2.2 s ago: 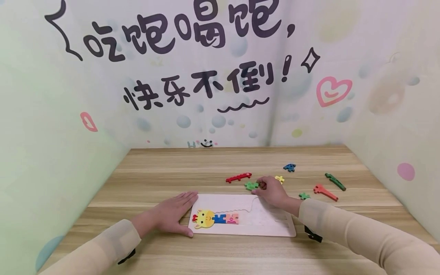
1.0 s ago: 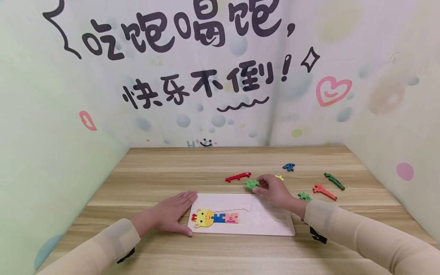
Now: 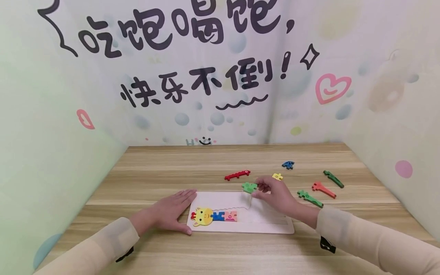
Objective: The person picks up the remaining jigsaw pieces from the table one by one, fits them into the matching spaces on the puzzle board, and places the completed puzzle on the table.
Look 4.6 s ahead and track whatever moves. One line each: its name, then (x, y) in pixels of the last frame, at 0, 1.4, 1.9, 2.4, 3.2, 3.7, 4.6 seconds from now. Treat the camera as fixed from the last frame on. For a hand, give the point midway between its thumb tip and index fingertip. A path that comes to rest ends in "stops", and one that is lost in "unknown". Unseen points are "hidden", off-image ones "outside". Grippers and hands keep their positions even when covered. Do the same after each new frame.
light green square puzzle piece: (250, 187) (244, 211) (243, 213) stops
right hand: (252, 189) (246, 212) stops

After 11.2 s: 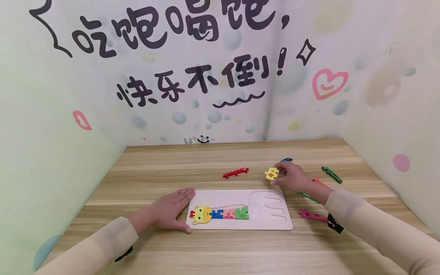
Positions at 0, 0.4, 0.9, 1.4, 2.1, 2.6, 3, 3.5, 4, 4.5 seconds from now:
yellow square puzzle piece: (272, 173) (268, 180) (263, 189) (260, 198) (255, 206) (254, 209) stops
right hand: (272, 174) (268, 181) (262, 190) (259, 198) (254, 206) (253, 209) stops

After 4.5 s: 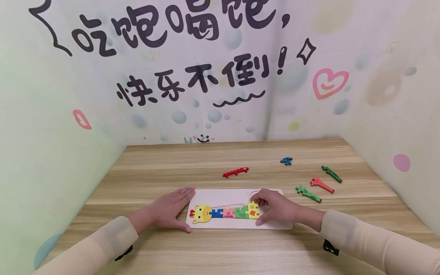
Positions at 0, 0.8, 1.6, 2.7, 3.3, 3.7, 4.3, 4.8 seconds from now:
right hand: (251, 211) (252, 205) (252, 178) (244, 167) (243, 169) stops

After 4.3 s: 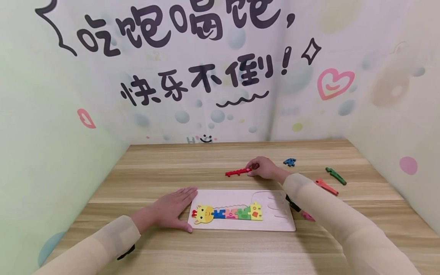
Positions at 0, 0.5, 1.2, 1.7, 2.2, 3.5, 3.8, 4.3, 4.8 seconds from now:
long red puzzle piece: (239, 172) (240, 171) (241, 170) (241, 170) (241, 177) (234, 199) (234, 200) (232, 203) (231, 205)
right hand: (246, 171) (247, 171) (249, 170) (251, 171) (251, 180) (244, 200) (243, 202) (241, 205) (240, 206)

